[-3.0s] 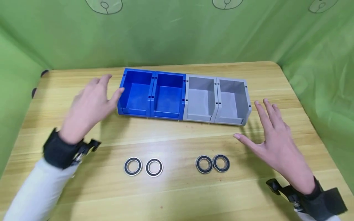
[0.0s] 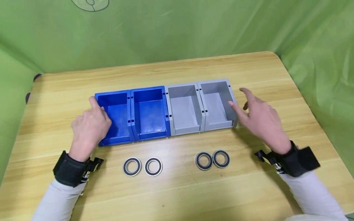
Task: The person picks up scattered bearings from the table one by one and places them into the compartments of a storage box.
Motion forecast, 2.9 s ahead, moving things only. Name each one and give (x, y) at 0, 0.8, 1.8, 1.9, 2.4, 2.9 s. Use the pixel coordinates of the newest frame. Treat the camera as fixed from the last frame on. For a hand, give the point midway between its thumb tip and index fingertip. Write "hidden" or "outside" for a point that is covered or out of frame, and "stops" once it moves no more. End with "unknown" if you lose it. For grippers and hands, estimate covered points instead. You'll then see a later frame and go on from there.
black and silver ring bearing: (221, 159) (221, 159) (227, 142) (228, 137) (229, 113) (223, 100)

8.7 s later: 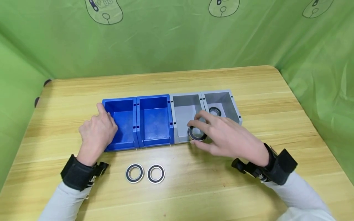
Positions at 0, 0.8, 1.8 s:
black and silver ring bearing: (197, 131) (190, 115) (185, 115)
right hand: (192, 133) (183, 118) (181, 116)

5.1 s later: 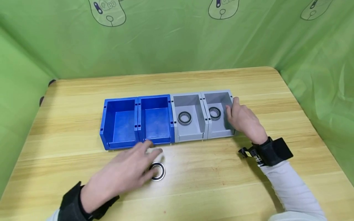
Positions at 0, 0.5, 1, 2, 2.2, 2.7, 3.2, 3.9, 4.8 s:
black and silver ring bearing: (157, 171) (157, 171) (159, 169) (160, 148) (159, 141) (156, 126) (158, 118) stops
left hand: (160, 159) (164, 175) (163, 172) (160, 152) (159, 145) (162, 130) (164, 121) (164, 121) (161, 120)

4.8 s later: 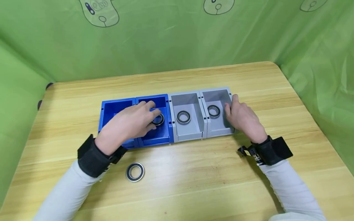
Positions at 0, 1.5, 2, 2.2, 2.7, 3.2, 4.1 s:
black and silver ring bearing: (136, 172) (135, 172) (135, 171) (133, 166) (127, 154) (121, 135) (121, 114)
left hand: (159, 121) (145, 175) (143, 174) (140, 170) (138, 157) (131, 137) (130, 116)

